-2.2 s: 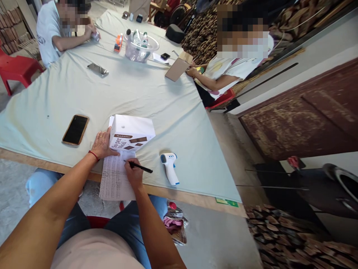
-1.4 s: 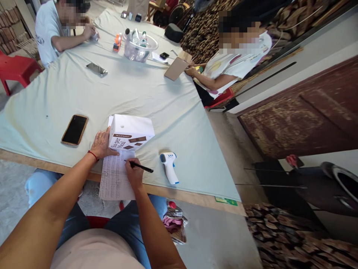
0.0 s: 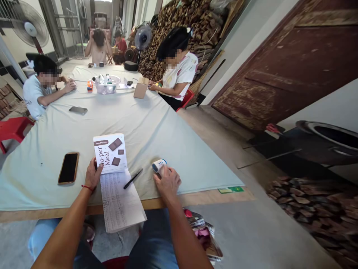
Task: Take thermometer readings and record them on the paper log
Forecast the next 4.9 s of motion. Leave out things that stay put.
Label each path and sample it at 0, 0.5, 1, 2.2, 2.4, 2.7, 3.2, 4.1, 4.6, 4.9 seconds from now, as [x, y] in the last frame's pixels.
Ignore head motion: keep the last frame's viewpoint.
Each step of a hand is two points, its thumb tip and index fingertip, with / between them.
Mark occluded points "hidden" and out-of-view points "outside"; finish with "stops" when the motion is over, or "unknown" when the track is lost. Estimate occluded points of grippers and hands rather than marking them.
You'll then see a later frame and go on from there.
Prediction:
black pen: [133, 179] [133, 179] [133, 179] [133, 179] [133, 179] [133, 179] [133, 179] [125, 182] [126, 193] [126, 193]
white and blue infrared thermometer: [159, 168] [140, 162] [119, 155] [132, 165] [136, 170] [137, 172] [159, 168] [165, 180] stops
white Super Meal box: [110, 153] [110, 154] [110, 154] [110, 154] [110, 154] [109, 154] [110, 154] [118, 156] [121, 159] [122, 158]
left hand: [102, 164]/[98, 158] [102, 165]/[99, 158] [102, 165]/[99, 158] [102, 165]/[99, 158] [102, 165]/[99, 158] [102, 164]/[99, 158] [107, 168]/[100, 159] [112, 173]/[103, 159] [116, 182]/[105, 158] [116, 182]/[105, 158]
right hand: [157, 175]/[162, 167] [137, 165]/[139, 170] [117, 159]/[116, 161] [129, 170]/[127, 170] [131, 175]/[129, 174] [132, 179]/[129, 174] [158, 176]/[162, 170] [142, 180]/[140, 181] [127, 187]/[127, 186] [126, 188]/[126, 188]

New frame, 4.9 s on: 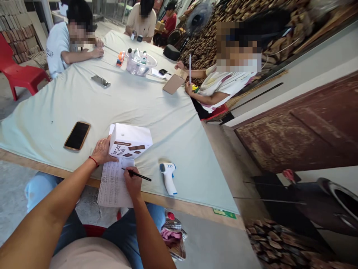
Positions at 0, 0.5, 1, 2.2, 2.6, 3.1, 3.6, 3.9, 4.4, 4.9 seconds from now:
black pen: [138, 175] [137, 175] [137, 175] [137, 175] [138, 175] [147, 177] [146, 159] [142, 161] stops
white and blue infrared thermometer: [168, 176] [168, 176] [168, 176] [168, 176] [168, 176] [168, 176] [168, 176] [167, 167] [145, 138] [138, 132]
white Super Meal box: [130, 142] [130, 142] [130, 142] [129, 141] [129, 142] [129, 141] [122, 133] stops
left hand: [116, 161]/[112, 136] [116, 161]/[113, 136] [116, 161]/[112, 135] [115, 160]/[112, 135] [116, 160]/[112, 136] [113, 155]/[113, 136] [111, 143]/[107, 135] stops
right hand: [126, 170]/[126, 170] [125, 170]/[125, 171] [125, 170]/[125, 171] [127, 170]/[126, 171] [127, 170]/[126, 171] [136, 168]/[135, 167] [140, 165]/[142, 173] [159, 169]/[167, 169] [137, 141]/[135, 148] [132, 134]/[129, 141]

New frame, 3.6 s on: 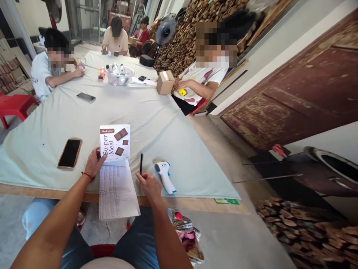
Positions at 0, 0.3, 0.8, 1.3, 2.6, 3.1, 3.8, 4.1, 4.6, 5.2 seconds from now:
black pen: [141, 165] [138, 168] [138, 168] [138, 168] [138, 168] [138, 168] [145, 185] [137, 185] [134, 185] [133, 185]
white and blue infrared thermometer: [164, 175] [163, 169] [132, 147] [125, 142] [165, 164] [161, 169] [162, 176] stops
white Super Meal box: [115, 143] [114, 143] [113, 143] [112, 144] [112, 141] [117, 145] [122, 148] stops
left hand: [105, 155]/[101, 148] [104, 154]/[100, 148] [103, 153]/[100, 148] [104, 154]/[101, 148] [109, 157]/[102, 147] [110, 162]/[102, 145] [114, 171]/[104, 147] stops
right hand: [137, 172]/[141, 180] [156, 172]/[165, 171] [127, 150]/[127, 156] [121, 144]/[121, 151] [155, 168]/[152, 166] [155, 174]/[161, 169] [132, 178]/[133, 178] [124, 181]/[124, 182] stops

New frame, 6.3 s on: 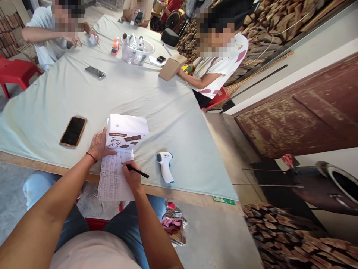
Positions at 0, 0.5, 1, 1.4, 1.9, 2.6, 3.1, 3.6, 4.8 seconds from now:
black pen: [136, 170] [138, 170] [142, 173] [151, 153] [151, 153] [151, 153] [151, 153] [151, 153] [138, 156]
white and blue infrared thermometer: [165, 166] [165, 166] [165, 166] [165, 166] [145, 149] [127, 143] [127, 142] [167, 149] [166, 163]
white Super Meal box: [127, 132] [127, 132] [126, 133] [120, 127] [117, 126] [116, 125] [115, 124] [116, 124] [126, 133]
left hand: [115, 153]/[108, 129] [115, 154]/[108, 128] [113, 147]/[109, 129] [108, 137]/[101, 126] [106, 135]/[103, 128] [106, 134]/[105, 129] [106, 134]/[105, 129] [106, 133]/[105, 128] [116, 152]/[110, 131]
right hand: [125, 165]/[124, 167] [126, 165]/[126, 167] [134, 163]/[132, 161] [150, 161]/[151, 152] [142, 154]/[140, 157] [122, 148]/[122, 154] [124, 147]/[122, 154] [161, 153]/[157, 159] [144, 161]/[142, 161]

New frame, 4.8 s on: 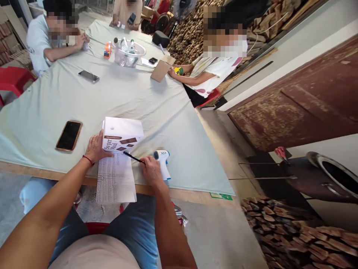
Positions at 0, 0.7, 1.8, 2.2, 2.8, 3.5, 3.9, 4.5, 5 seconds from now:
black pen: [134, 158] [134, 176] [132, 175] [131, 175] [132, 174] [132, 175] [135, 166] [144, 152] [144, 152]
white and blue infrared thermometer: [163, 162] [163, 162] [163, 162] [163, 162] [163, 162] [163, 162] [163, 162] [159, 155] [134, 125]
white Super Meal box: [122, 135] [124, 135] [124, 135] [124, 135] [124, 135] [124, 135] [121, 132] [115, 128] [109, 126]
right hand: [141, 162]/[139, 162] [123, 168]/[123, 169] [121, 169]/[120, 170] [121, 168]/[120, 169] [122, 168]/[121, 170] [123, 168]/[122, 170] [142, 162]/[139, 155] [153, 158]/[157, 158] [127, 131]/[121, 133]

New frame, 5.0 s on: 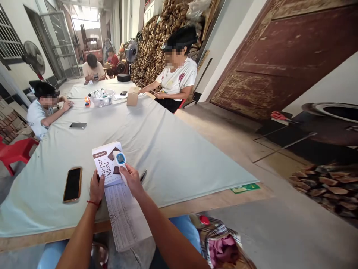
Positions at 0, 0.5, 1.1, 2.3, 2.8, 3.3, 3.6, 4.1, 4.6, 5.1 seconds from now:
black pen: [143, 177] [143, 177] [143, 177] [143, 189] [161, 194] [147, 203] stops
white and blue infrared thermometer: [120, 161] [119, 161] [121, 162] [171, 186] stops
white Super Meal box: [107, 164] [108, 163] [108, 164] hidden [124, 167] stops
right hand: [120, 166]/[117, 169] [118, 165]/[115, 167] [119, 166]/[117, 166] [150, 182]/[142, 179] [146, 193]/[147, 192] [135, 204]/[136, 205] stops

